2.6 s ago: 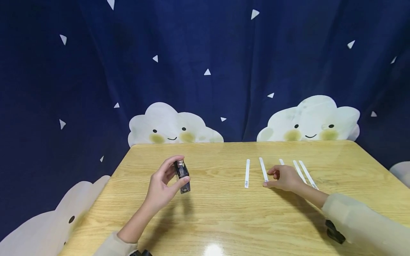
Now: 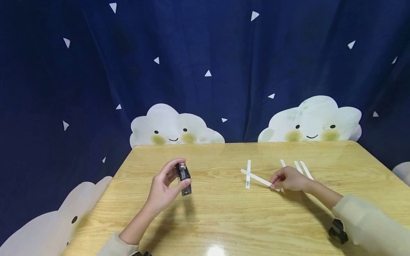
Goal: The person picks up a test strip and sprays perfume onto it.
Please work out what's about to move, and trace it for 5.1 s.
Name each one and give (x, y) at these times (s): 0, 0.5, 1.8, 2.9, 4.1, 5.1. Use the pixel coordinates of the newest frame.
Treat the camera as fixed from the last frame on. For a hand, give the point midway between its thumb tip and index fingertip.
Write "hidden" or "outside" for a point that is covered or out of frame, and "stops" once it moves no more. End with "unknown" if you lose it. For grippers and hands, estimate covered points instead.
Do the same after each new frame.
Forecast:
dark perfume spray bottle: (185, 179) (190, 181) (194, 182) (194, 182) (189, 184) (187, 183)
white paper test strip: (260, 180) (248, 179) (222, 177) (220, 180) (262, 173) (277, 175)
left hand: (190, 170) (196, 173) (199, 172) (200, 172) (196, 174) (194, 173)
right hand: (272, 187) (258, 189) (232, 190) (230, 193) (268, 184) (285, 183)

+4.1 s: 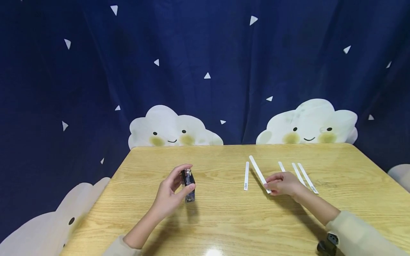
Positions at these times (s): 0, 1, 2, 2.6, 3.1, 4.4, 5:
white paper test strip: (260, 174) (276, 178) (274, 166) stops
white paper test strip: (247, 176) (247, 176) (247, 176) (247, 174) (245, 179) (244, 177) (234, 174)
right hand: (266, 186) (283, 184) (257, 179) (250, 180) (258, 185) (256, 186) (241, 187)

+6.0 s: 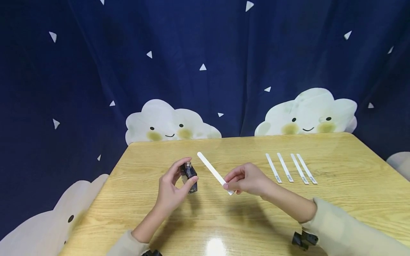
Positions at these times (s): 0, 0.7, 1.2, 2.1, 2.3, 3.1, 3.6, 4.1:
white paper test strip: (215, 173) (218, 174) (230, 170) (254, 168) (258, 168) (262, 169) stops
right hand: (225, 185) (228, 187) (238, 183) (259, 179) (262, 178) (266, 179) stops

